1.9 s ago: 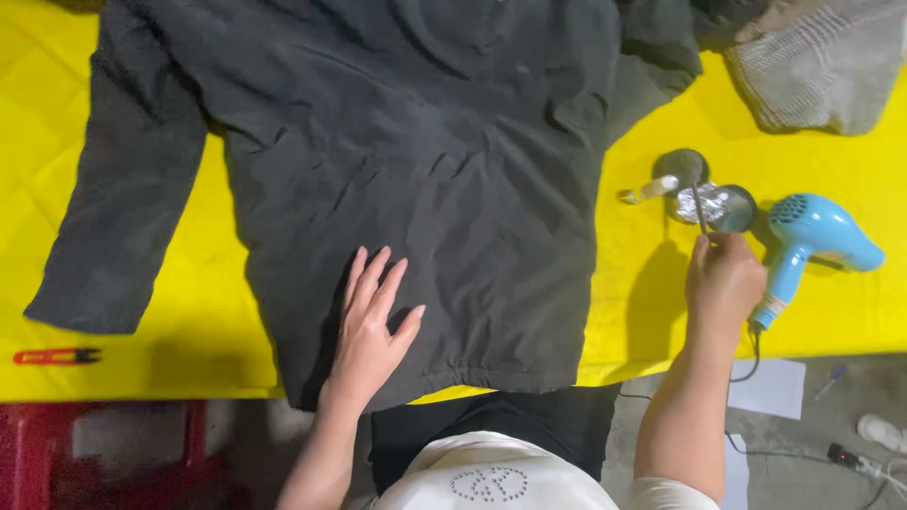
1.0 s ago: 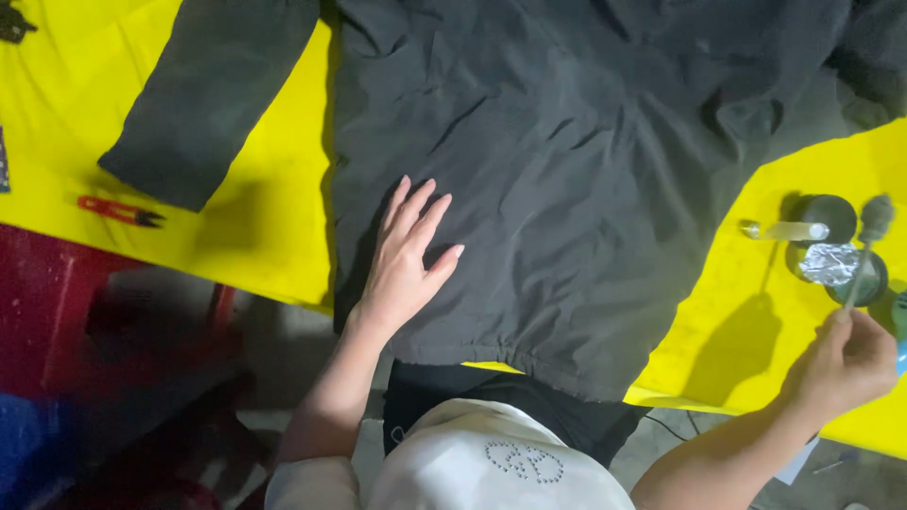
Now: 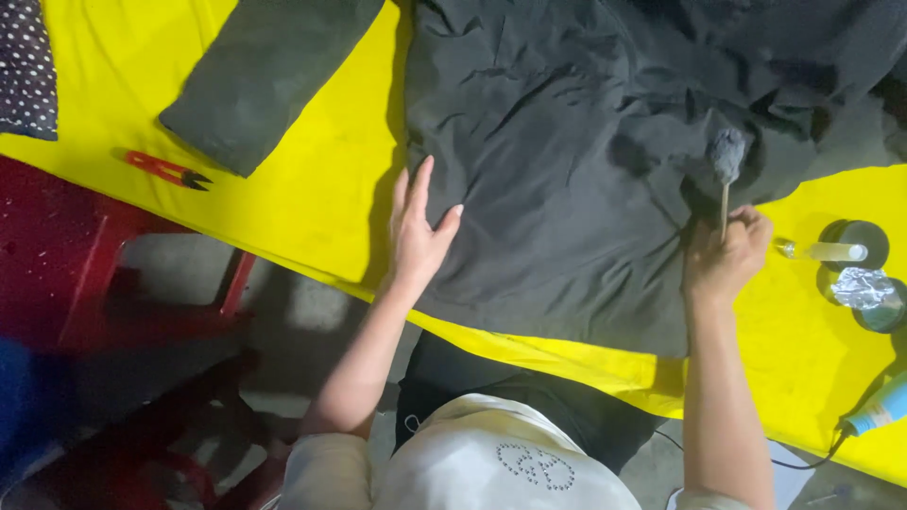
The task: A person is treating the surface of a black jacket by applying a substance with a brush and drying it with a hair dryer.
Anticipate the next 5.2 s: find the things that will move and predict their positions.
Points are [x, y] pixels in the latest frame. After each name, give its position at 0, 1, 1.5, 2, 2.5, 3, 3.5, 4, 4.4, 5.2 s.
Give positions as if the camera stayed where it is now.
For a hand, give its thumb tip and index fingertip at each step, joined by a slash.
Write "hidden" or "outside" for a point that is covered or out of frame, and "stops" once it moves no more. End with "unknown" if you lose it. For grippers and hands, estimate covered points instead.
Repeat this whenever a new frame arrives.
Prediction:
black jacket: [595, 149] [629, 126] [611, 155] [616, 194] [600, 199] [606, 201] [611, 198] [610, 199] [600, 206] [607, 208]
swab-tipped brush: [726, 187] [849, 96] [823, 173] [544, 306] [560, 290] [503, 282] [500, 245] [567, 209] [595, 255] [582, 272]
left hand: [461, 207]/[431, 162] [499, 140]/[491, 96] [464, 223]/[428, 176] [487, 199]/[456, 166] [469, 254]/[437, 209] [470, 223]/[432, 178] [460, 202]/[461, 192] [461, 207]/[442, 176] [483, 272]/[454, 213] [468, 236]/[468, 219]
right hand: [713, 220]/[731, 221] [801, 150]/[800, 158] [771, 240]/[752, 249] [557, 360]/[551, 335] [560, 355]/[559, 315] [523, 351]/[524, 310] [531, 309]/[521, 277] [588, 279]/[581, 243] [610, 327]/[608, 294] [596, 337]/[595, 307]

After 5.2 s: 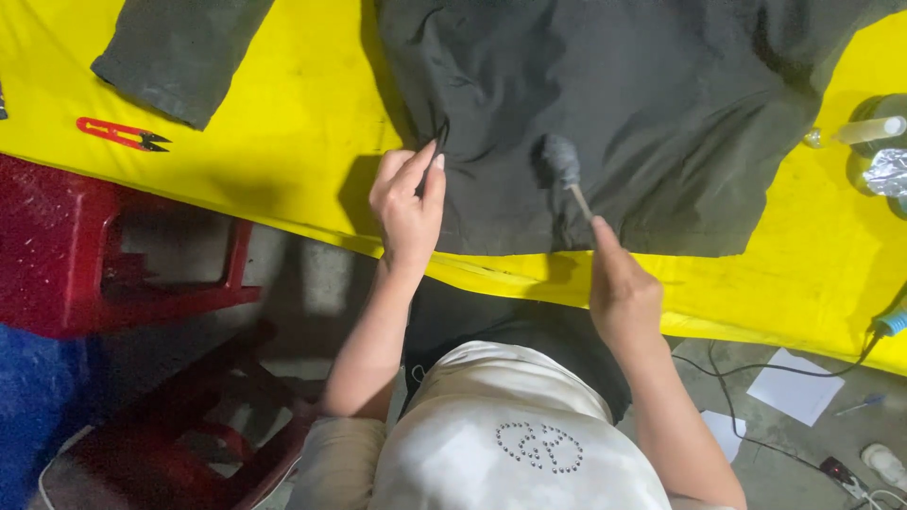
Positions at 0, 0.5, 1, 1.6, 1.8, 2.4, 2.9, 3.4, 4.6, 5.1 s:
swab-tipped brush: [574, 187] [491, 198] [507, 216] [539, 222] [577, 223] [563, 237] [582, 214] [578, 159] [510, 83] [534, 96]
left hand: [442, 160]/[440, 140] [426, 171]/[408, 141] [431, 190]/[413, 167] [440, 198]/[417, 163] [445, 196]/[418, 154] [447, 199]/[419, 154] [444, 199]/[418, 156] stops
right hand: [595, 257]/[591, 223] [546, 257]/[527, 229] [559, 272]/[540, 246] [583, 286]/[572, 256] [617, 283]/[604, 254] [607, 289]/[589, 266] [624, 276]/[611, 248] [620, 231]/[605, 203] [553, 168]/[541, 121] [581, 184]/[568, 138]

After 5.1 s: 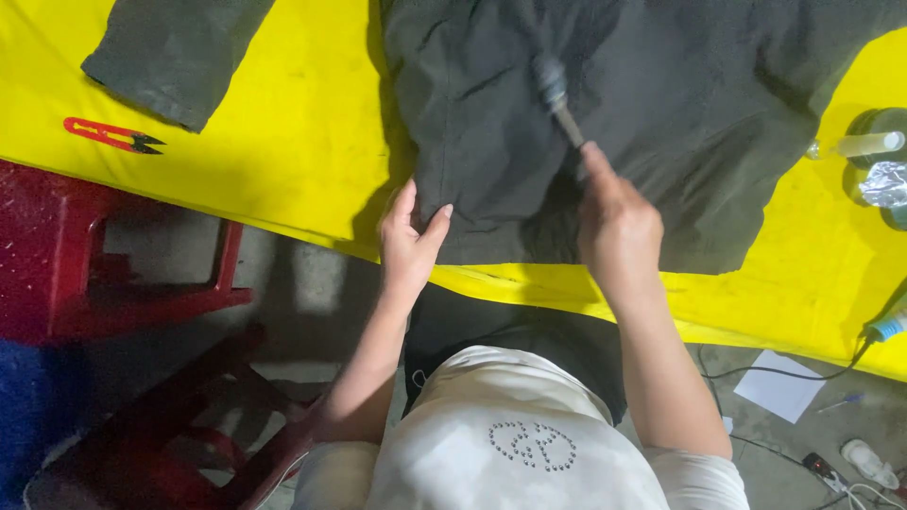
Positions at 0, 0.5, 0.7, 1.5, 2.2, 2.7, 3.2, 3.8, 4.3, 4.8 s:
swab-tipped brush: [560, 111] [504, 175] [517, 190] [836, 240] [816, 217] stops
small clear spray bottle: [860, 144] [860, 144] [860, 144] [860, 144] [860, 144] [870, 138] [788, 224] [569, 197] [552, 104] [548, 128]
left hand: [450, 206]/[426, 171] [449, 209]/[427, 176] [447, 224]/[427, 186] [458, 221]/[449, 195] [458, 224]/[452, 197] [454, 222]/[445, 194] [450, 223]/[440, 192] [440, 223]/[421, 184] stops
right hand: [595, 196]/[585, 150] [558, 241]/[537, 205] [571, 255]/[551, 225] [822, 304]/[832, 276] [821, 248]/[817, 239] [852, 134]/[884, 142] [786, 231]/[814, 152] [548, 221]/[559, 149] [534, 122]/[538, 56] [571, 151]/[571, 130]

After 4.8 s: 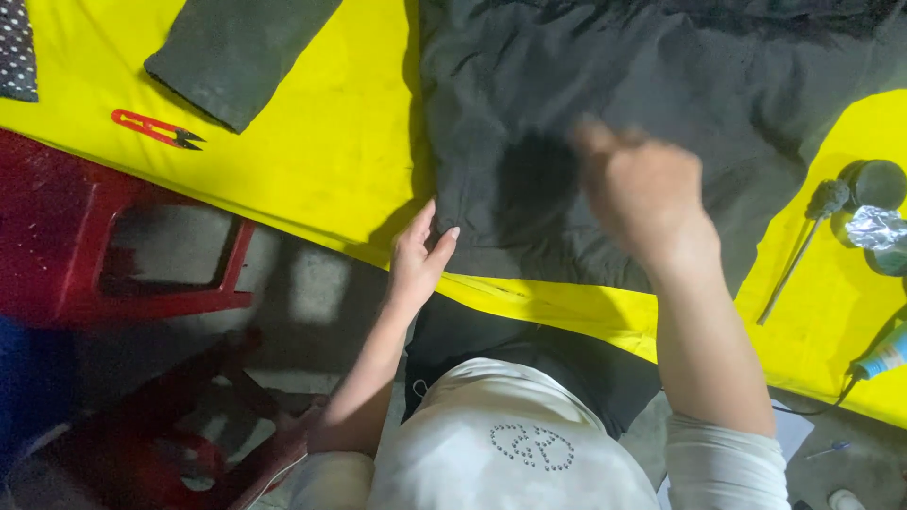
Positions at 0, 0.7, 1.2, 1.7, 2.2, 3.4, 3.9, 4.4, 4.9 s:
small clear spray bottle: [576, 141] [568, 167] [538, 206] outside [858, 153] stops
blue hair dryer: [883, 353] [883, 353] [883, 353] [883, 353] [883, 353] outside [612, 165] [602, 166] [667, 199]
left hand: [453, 232]/[440, 197] [456, 231]/[442, 197] [457, 233]/[440, 198] [466, 230]/[458, 201] [470, 228]/[460, 202] [461, 230]/[448, 200] stops
right hand: [587, 170]/[588, 152] [556, 182]/[551, 137] [546, 226]/[532, 195] [900, 163]/outside [843, 150]/outside [906, 336]/[889, 328] [610, 246]/[624, 203] [598, 251]/[614, 206] [653, 283]/[665, 237]

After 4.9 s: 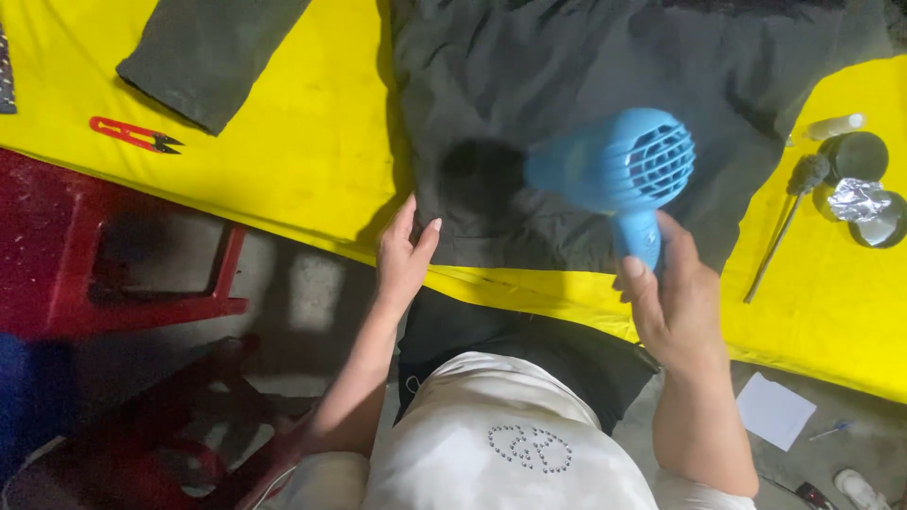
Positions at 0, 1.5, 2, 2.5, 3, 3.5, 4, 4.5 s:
swab-tipped brush: [784, 224] [784, 224] [784, 224] [806, 209] [893, 189] [869, 191] [856, 189] [906, 264]
blue hair dryer: [624, 167] outside outside outside stops
left hand: [440, 223]/[422, 188] [449, 218]/[441, 192] [448, 218]/[440, 192] [448, 218]/[438, 191] [447, 219]/[438, 192] [445, 223]/[435, 193] [443, 221]/[431, 193] [441, 222]/[422, 195]
right hand: [628, 259]/[640, 214] outside outside [774, 250]/[777, 264] [860, 255]/[866, 260] [846, 244]/[860, 224] [835, 239]/[848, 219] [894, 288]/[866, 302]

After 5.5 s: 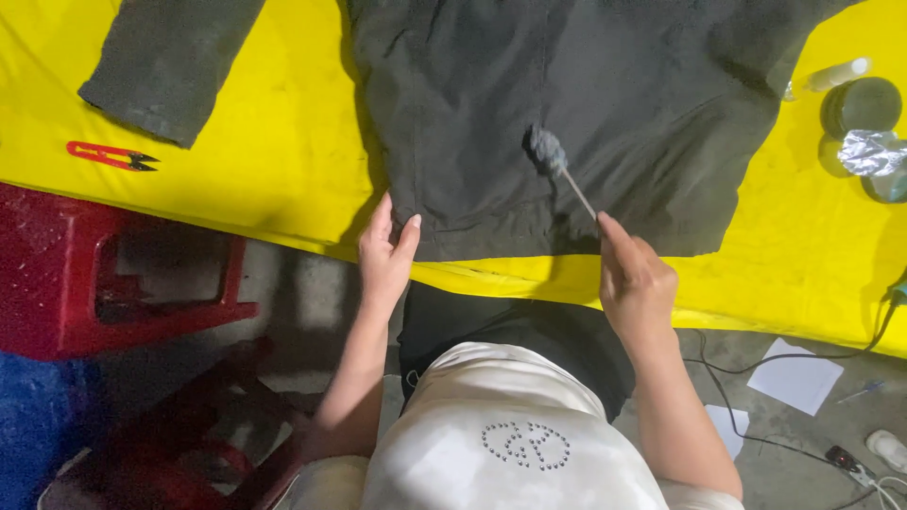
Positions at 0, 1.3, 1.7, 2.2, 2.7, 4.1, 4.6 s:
swab-tipped brush: [563, 170] [465, 264] [590, 251] [506, 209] [436, 163] [562, 210] [559, 247]
left hand: [417, 221]/[397, 185] [406, 221]/[394, 190] [411, 220]/[395, 189] [399, 226]/[395, 198] stops
right hand: [607, 246]/[600, 223] [532, 302]/[514, 291] [641, 313]/[623, 291] [567, 263]/[545, 249] [505, 210]/[485, 199] [610, 273]/[599, 247] [622, 295]/[609, 274]

